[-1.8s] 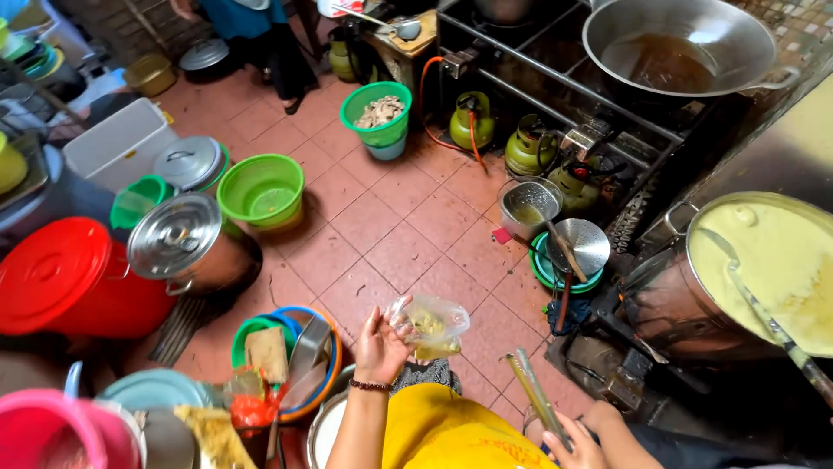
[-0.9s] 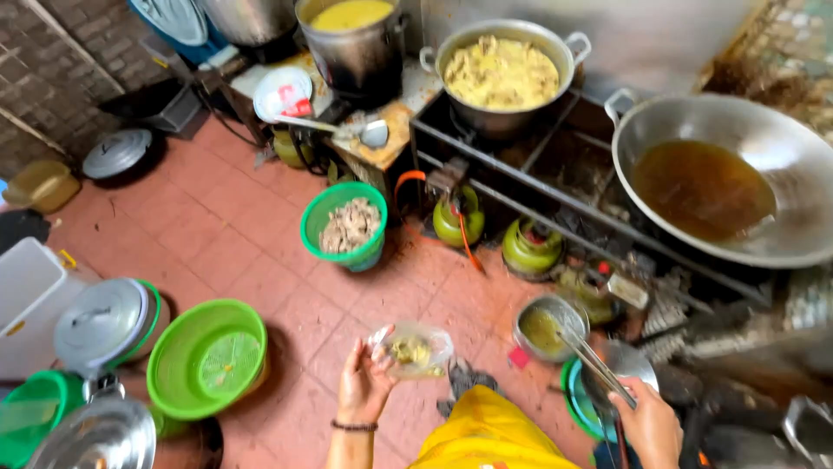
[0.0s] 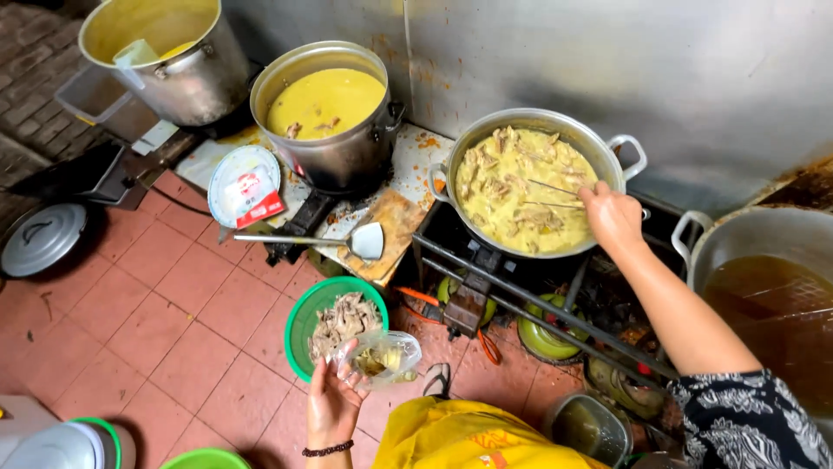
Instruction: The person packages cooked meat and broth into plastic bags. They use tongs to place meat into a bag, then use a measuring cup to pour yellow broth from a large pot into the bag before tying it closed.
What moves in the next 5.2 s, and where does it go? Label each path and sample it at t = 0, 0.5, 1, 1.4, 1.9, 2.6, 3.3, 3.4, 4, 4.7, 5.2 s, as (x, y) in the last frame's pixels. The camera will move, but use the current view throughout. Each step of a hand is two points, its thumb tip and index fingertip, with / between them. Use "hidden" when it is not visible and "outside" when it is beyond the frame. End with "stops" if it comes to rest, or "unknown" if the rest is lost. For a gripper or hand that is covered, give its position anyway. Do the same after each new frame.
clear plastic bag of meat: (383, 360) (369, 281) (388, 247) (426, 234) (455, 228) (502, 315) outside outside outside hidden hidden
metal tongs: (560, 195) (516, 153) (557, 181) (572, 221) (513, 245) (561, 336) outside outside outside hidden hidden
piece of cooked meat: hidden hidden hidden (540, 208) (480, 208) (502, 315) hidden hidden hidden hidden hidden
left hand: (322, 359)/(347, 344) (314, 279)/(343, 268) (335, 235)/(369, 229) (380, 213)/(410, 211) (415, 201)/(438, 200) (497, 300)/(514, 293) outside outside outside unknown
right hand: (594, 205)/(588, 199) (529, 168)/(534, 161) (564, 204)/(568, 200) (579, 246)/(584, 242) (522, 270)/(525, 265) (592, 364)/(591, 340) outside outside outside unknown

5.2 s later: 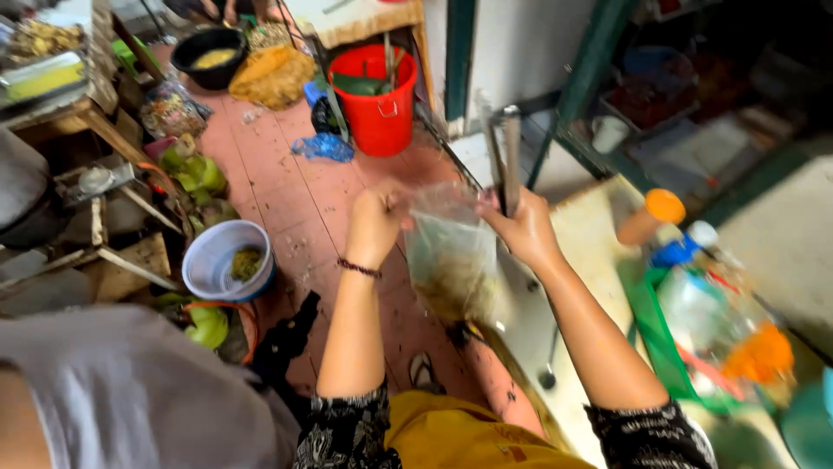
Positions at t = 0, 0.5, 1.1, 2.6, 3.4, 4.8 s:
clear plastic bag of meat: (454, 261) (359, 144) (280, 54) outside outside outside
metal tongs: (502, 156) (365, 105) (235, 1) (167, 11) hidden hidden
left hand: (403, 205)/(407, 198) (344, 124)/(343, 124) (278, 53)/(288, 58) outside (70, 10)/(81, 19) outside
right hand: (479, 211)/(494, 207) (366, 141)/(375, 122) (249, 18)/(257, 18) (181, 14)/(177, 12) outside outside

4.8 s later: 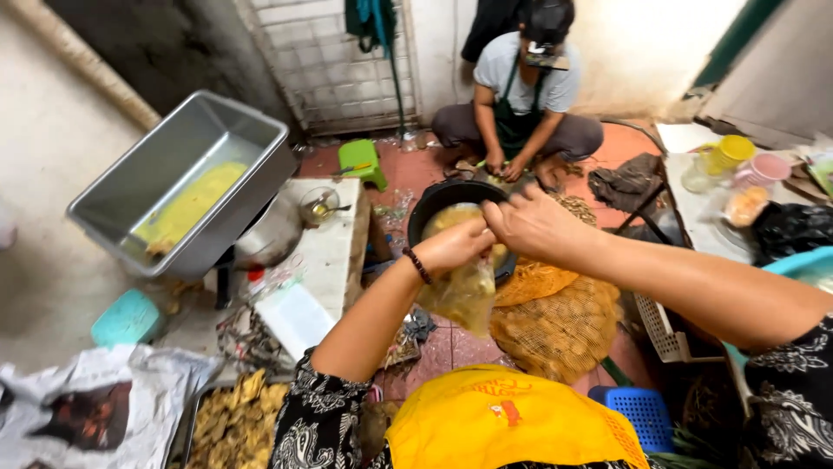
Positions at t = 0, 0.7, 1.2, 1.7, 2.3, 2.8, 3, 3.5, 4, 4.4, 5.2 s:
clear plastic bag of meat: (463, 280) (700, 209) (816, 385) (792, 348) (770, 336) (793, 355) (786, 372) outside outside stops
left hand: (497, 236)/(496, 244) (809, 214)/(818, 205) outside outside outside/(831, 352) outside outside outside (569, 390)/(584, 392) (495, 416)/(503, 402) outside
right hand: (503, 229)/(503, 216) (749, 274)/(744, 265) outside outside outside outside outside outside (661, 420)/(630, 390) (612, 381)/(588, 381) (302, 281)/(316, 265)

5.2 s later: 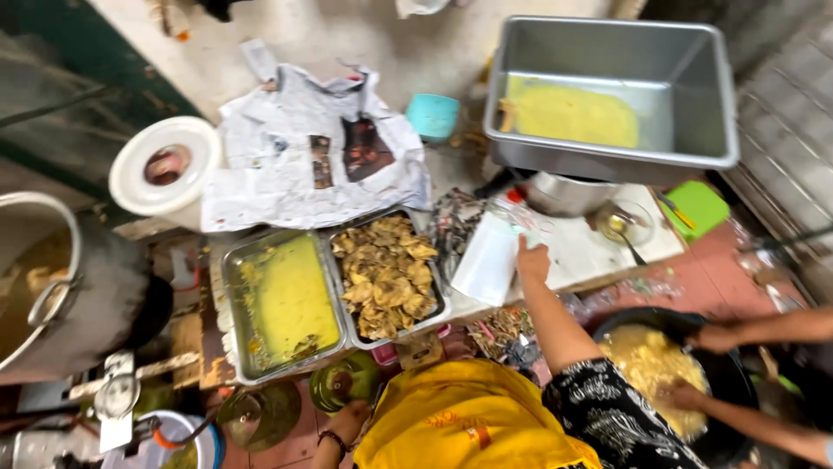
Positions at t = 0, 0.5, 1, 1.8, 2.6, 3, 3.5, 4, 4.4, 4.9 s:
metal tongs: hidden hidden hidden hidden hidden hidden hidden (419, 269) (322, 363) outside
white pack of plastic bags: (495, 250) (483, 253) (536, 428) outside outside outside outside outside outside outside
left hand: (372, 408)/(370, 407) (429, 303)/(430, 285) (540, 400)/(540, 413) outside outside unknown
right hand: (515, 236)/(537, 241) (507, 231)/(517, 231) (566, 435)/(567, 429) outside outside outside outside (419, 275)/(431, 256) (370, 289)/(369, 280) outside

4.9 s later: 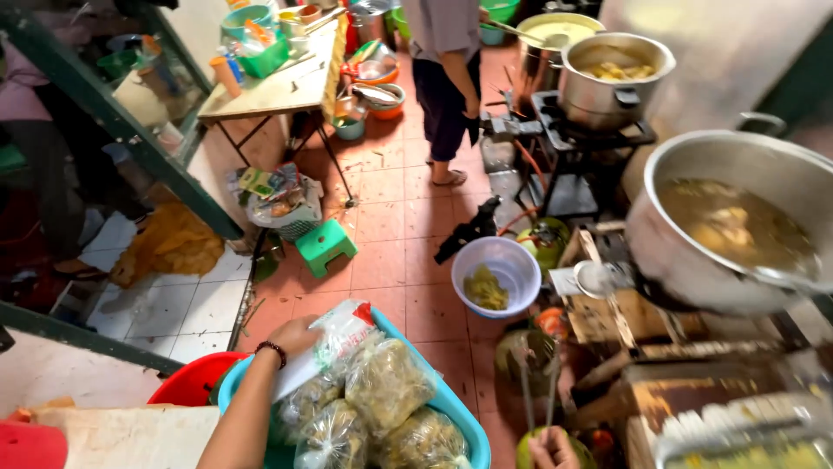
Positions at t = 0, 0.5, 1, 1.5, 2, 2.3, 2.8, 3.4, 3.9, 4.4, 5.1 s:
clear plastic bag of meat: (388, 382) (363, 291) (329, 212) (297, 173) (282, 133) (288, 118) (290, 115) (276, 111) (273, 106) (272, 104) (264, 108)
metal tongs: (539, 397) (444, 292) (393, 211) (352, 179) (330, 134) (332, 124) (320, 144) (293, 141) (280, 129) (271, 123) (264, 122)
white pack of plastic bags: (323, 345) (303, 265) (275, 203) (250, 158) (241, 124) (253, 105) (269, 87) (261, 85) (263, 87) (266, 86) (258, 91)
light blue plastic tray: (354, 410) (336, 311) (308, 210) (271, 161) (259, 118) (263, 105) (254, 105) (241, 101) (235, 95) stops
left hand: (321, 332)/(320, 324) (299, 250)/(294, 252) (268, 190)/(265, 191) (245, 145)/(240, 148) (235, 110)/(230, 114) (248, 93)/(244, 97) (265, 74)/(266, 77) (257, 72)/(260, 74) (259, 75)/(262, 76) (262, 74)/(266, 73) (255, 78)/(257, 80)
right hand: (531, 439)/(541, 443) (459, 326)/(455, 318) (410, 233)/(415, 232) (363, 196)/(364, 195) (339, 148)/(342, 149) (336, 139)/(339, 139) (311, 162)/(318, 162) (288, 155)/(294, 156) (272, 144)/(280, 145) (263, 138)/(273, 137) (256, 137)/(267, 138)

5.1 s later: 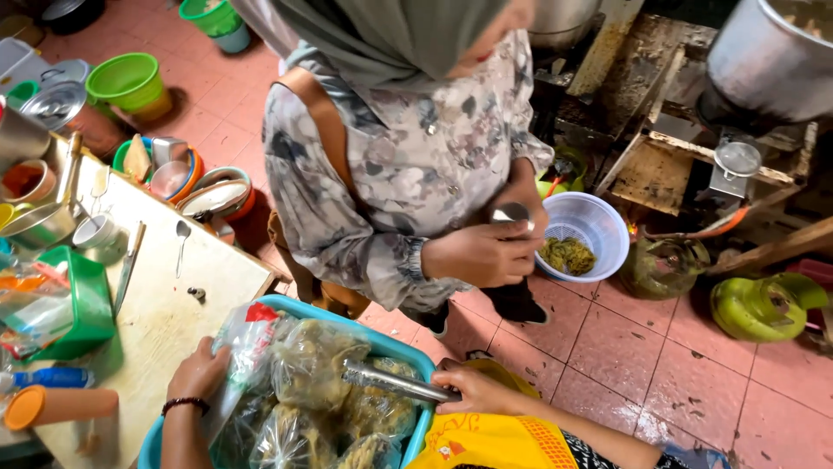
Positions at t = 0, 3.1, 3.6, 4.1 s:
clear plastic bag of meat: (316, 366) (701, 213) (680, 200) (634, 201)
metal tongs: (401, 384) (668, 283) (650, 273) (673, 275)
white pack of plastic bags: (242, 358) hidden hidden (611, 137)
light blue plastic tray: (293, 397) (698, 222) (679, 209) (630, 209)
right hand: (439, 415)/(443, 395) (644, 325)/(658, 322) (634, 314)/(644, 316) (662, 320)/(673, 314)

